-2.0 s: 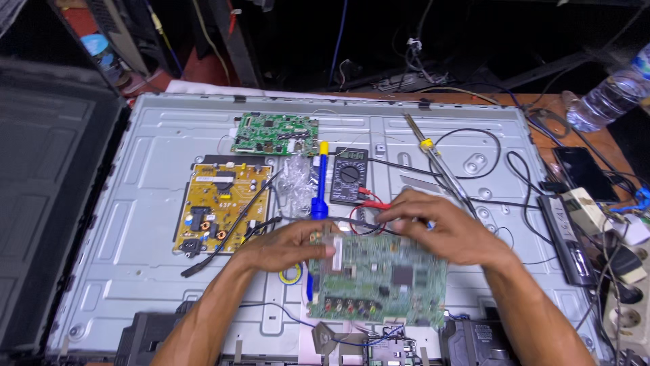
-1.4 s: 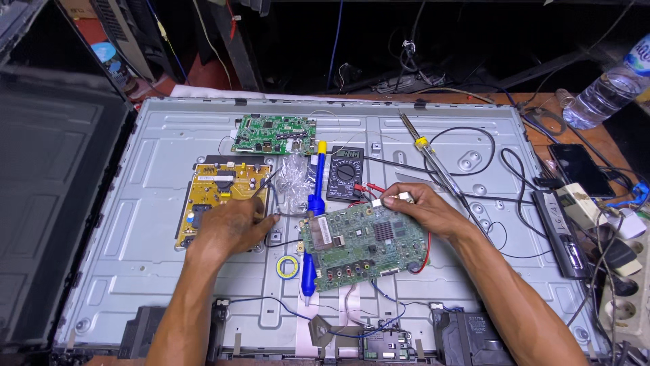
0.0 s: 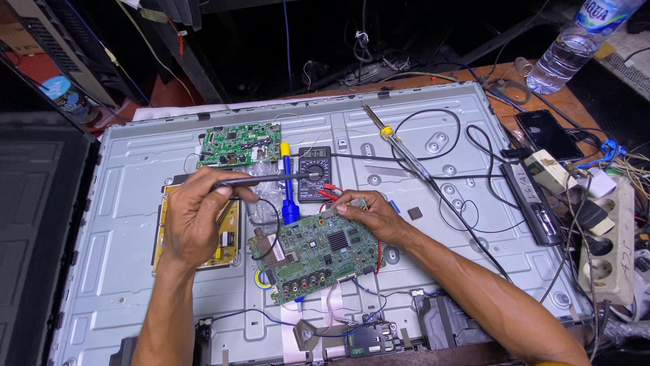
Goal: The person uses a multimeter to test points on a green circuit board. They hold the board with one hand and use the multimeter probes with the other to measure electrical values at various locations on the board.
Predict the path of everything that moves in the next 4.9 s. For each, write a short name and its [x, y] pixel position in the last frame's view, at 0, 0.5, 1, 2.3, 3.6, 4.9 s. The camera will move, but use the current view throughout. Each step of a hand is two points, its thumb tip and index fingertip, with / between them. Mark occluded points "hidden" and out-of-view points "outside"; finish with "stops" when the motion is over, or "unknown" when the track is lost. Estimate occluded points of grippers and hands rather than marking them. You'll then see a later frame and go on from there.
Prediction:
green mainboard with black heatsink and AV jacks: [317, 251] [327, 228] [327, 229] [325, 265] [333, 273] [334, 235]
black multimeter probe: [259, 180] [180, 180] [243, 190] [335, 200] [305, 223] [274, 216]
red multimeter probe: [333, 188] [348, 173] [347, 177] [334, 182] [341, 193] [374, 183]
left hand: [221, 185]/[252, 180] [151, 181]/[151, 158] [219, 235]/[254, 190] [322, 235]/[361, 231] [334, 245]/[322, 228] [304, 224]/[288, 208]
right hand: [337, 208]/[332, 212] [360, 186]/[354, 191] [357, 189]/[350, 193] [337, 212]/[332, 191] [336, 219]/[329, 192] [358, 187]/[365, 176]

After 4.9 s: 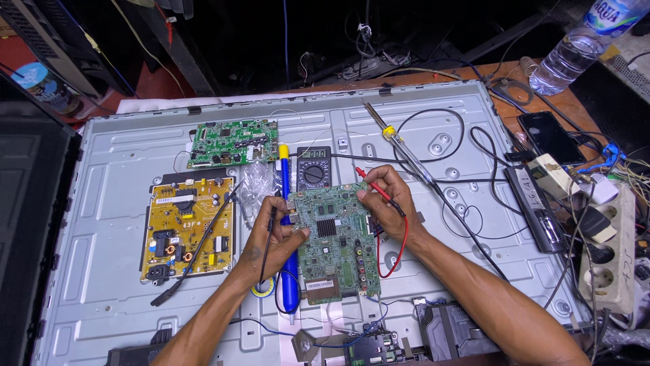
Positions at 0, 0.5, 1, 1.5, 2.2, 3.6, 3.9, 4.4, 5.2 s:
green mainboard with black heatsink and AV jacks: [334, 242] [336, 246] [340, 247] [341, 246] [340, 225] [311, 202] [314, 203] [327, 219] [346, 258]
black multimeter probe: [271, 223] [274, 221] [273, 221] [270, 190] [284, 215] [254, 206] [257, 203] [268, 210] [287, 231]
red multimeter probe: [377, 188] [369, 192] [370, 191] [371, 192] [399, 190] [372, 195] [374, 194] [380, 195] [383, 188]
left hand: [303, 231]/[287, 214] [309, 237]/[292, 216] [303, 225]/[295, 210] [248, 201]/[270, 182] [305, 225]/[299, 199] [277, 205]/[268, 191] [278, 206]/[271, 193] [292, 214]/[285, 200] [309, 229]/[317, 221]
right hand: [360, 192]/[367, 180] [361, 196]/[355, 186] [363, 193]/[358, 185] [364, 188]/[354, 184] [376, 169]/[364, 167] [355, 193]/[351, 186] [356, 192]/[351, 186] [359, 187]/[351, 188] [367, 173]/[348, 182]

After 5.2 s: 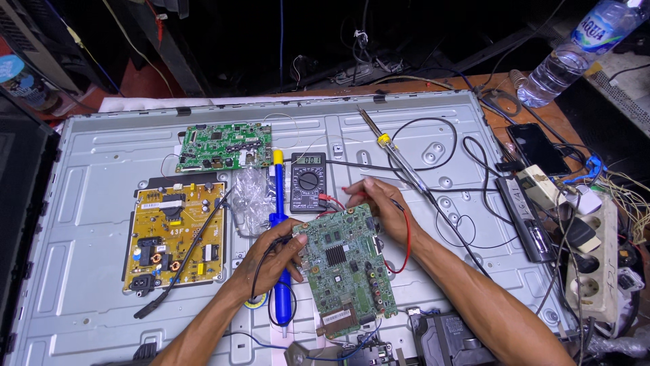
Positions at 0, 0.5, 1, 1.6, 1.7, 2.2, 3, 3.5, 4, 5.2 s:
red multimeter probe: [381, 197] [348, 198] [351, 189] [327, 176] [325, 176] [338, 169] [324, 176] [332, 175] [328, 176] [327, 178]
right hand: [365, 182]/[345, 191] [329, 217]/[322, 185] [334, 200]/[329, 183] [317, 187]/[313, 174] [321, 185]/[311, 174] [330, 171]/[319, 167] [323, 178]/[306, 178] [307, 187]/[318, 175] [306, 185]/[318, 177] [313, 183]/[310, 173]

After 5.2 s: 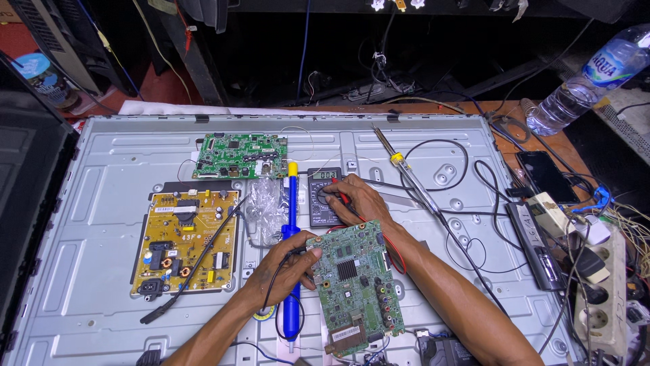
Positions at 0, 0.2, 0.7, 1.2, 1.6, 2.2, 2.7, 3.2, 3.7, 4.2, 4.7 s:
green mainboard with black heatsink and AV jacks: [354, 285] [354, 282] [351, 281] [346, 273] [346, 272] [347, 275] [340, 273] [339, 273] [342, 280] stops
black multimeter probe: [296, 252] [295, 251] [294, 249] [287, 244] [285, 244] [294, 228] [288, 229] [286, 223] [287, 221] [286, 237] [287, 236]
red multimeter probe: [342, 194] [343, 195] [345, 196] [371, 175] [398, 211] [399, 228] [389, 216] [383, 222] [372, 235] [374, 240] [375, 245]
left hand: [320, 252]/[326, 249] [319, 250]/[324, 246] [316, 248]/[321, 243] [309, 242]/[314, 232] [306, 240]/[313, 229] [297, 246]/[306, 227] [293, 248]/[304, 225] [293, 245]/[304, 215] [287, 231]/[292, 205] [295, 238]/[294, 226] [299, 235]/[308, 214]
right hand: [329, 198]/[325, 188] [329, 198]/[325, 190] [330, 198]/[327, 188] [357, 168]/[350, 158] [391, 210]/[387, 184] [396, 229]/[386, 200] [391, 217]/[378, 199] [379, 219]/[364, 206] [363, 240]/[357, 208] [357, 247]/[358, 214] [355, 246]/[353, 220]

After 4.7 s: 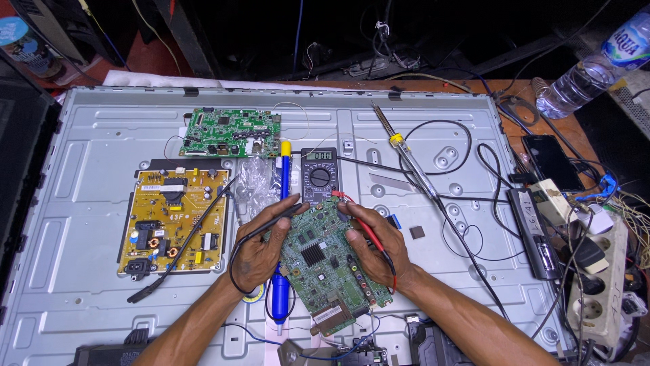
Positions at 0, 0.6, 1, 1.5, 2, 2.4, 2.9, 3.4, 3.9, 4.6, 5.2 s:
green mainboard with black heatsink and AV jacks: [327, 264] [326, 269] [324, 269] [324, 267] [325, 265] [325, 267] [322, 271] [319, 265] [319, 268] [323, 272] [329, 279]
red multimeter probe: [368, 231] [365, 237] [361, 239] [362, 235] [373, 233] [381, 218] [338, 176] [324, 169] [320, 167] [333, 164] [358, 241]
left hand: [288, 218]/[299, 197] [290, 222]/[306, 211] [289, 219]/[304, 212] [290, 220]/[306, 211] [291, 221]/[305, 211] [294, 219]/[307, 212] [294, 218]/[306, 210] [291, 218]/[304, 210] [292, 218]/[306, 209] [290, 217]/[307, 208] [292, 224]/[307, 216]
right hand: [347, 231]/[346, 204] [351, 231]/[342, 206] [348, 234]/[338, 211] [350, 230]/[340, 206] [358, 230]/[343, 213] [367, 213]/[355, 201] [327, 184]/[326, 174] [319, 184]/[316, 176] [315, 178]/[318, 184] [325, 174]/[311, 164] [345, 241]/[340, 226]

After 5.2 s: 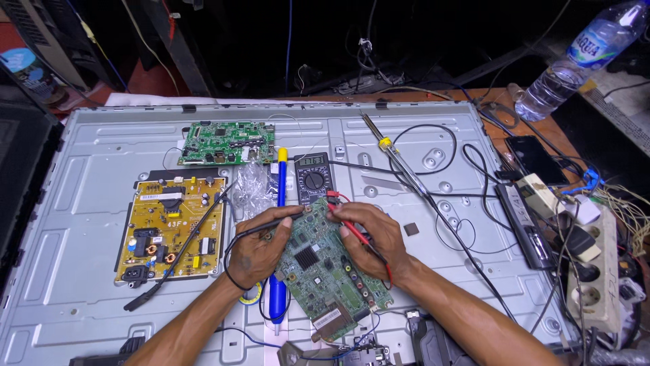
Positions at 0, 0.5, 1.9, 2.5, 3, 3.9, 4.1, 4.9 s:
black multimeter probe: [275, 222] [274, 228] [276, 229] [278, 221] [277, 219] [292, 232] stops
red multimeter probe: [351, 228] [345, 235] [341, 236] [368, 218] [361, 231] stops
left hand: [288, 218]/[302, 209] [291, 225]/[301, 212] [291, 226]/[300, 213] [289, 217]/[303, 206] [288, 215]/[301, 201] [313, 231]/[314, 216] stops
right hand: [339, 229]/[333, 215] [338, 234]/[329, 223] [335, 236]/[326, 223] [361, 215]/[351, 201] [346, 226]/[341, 225] stops

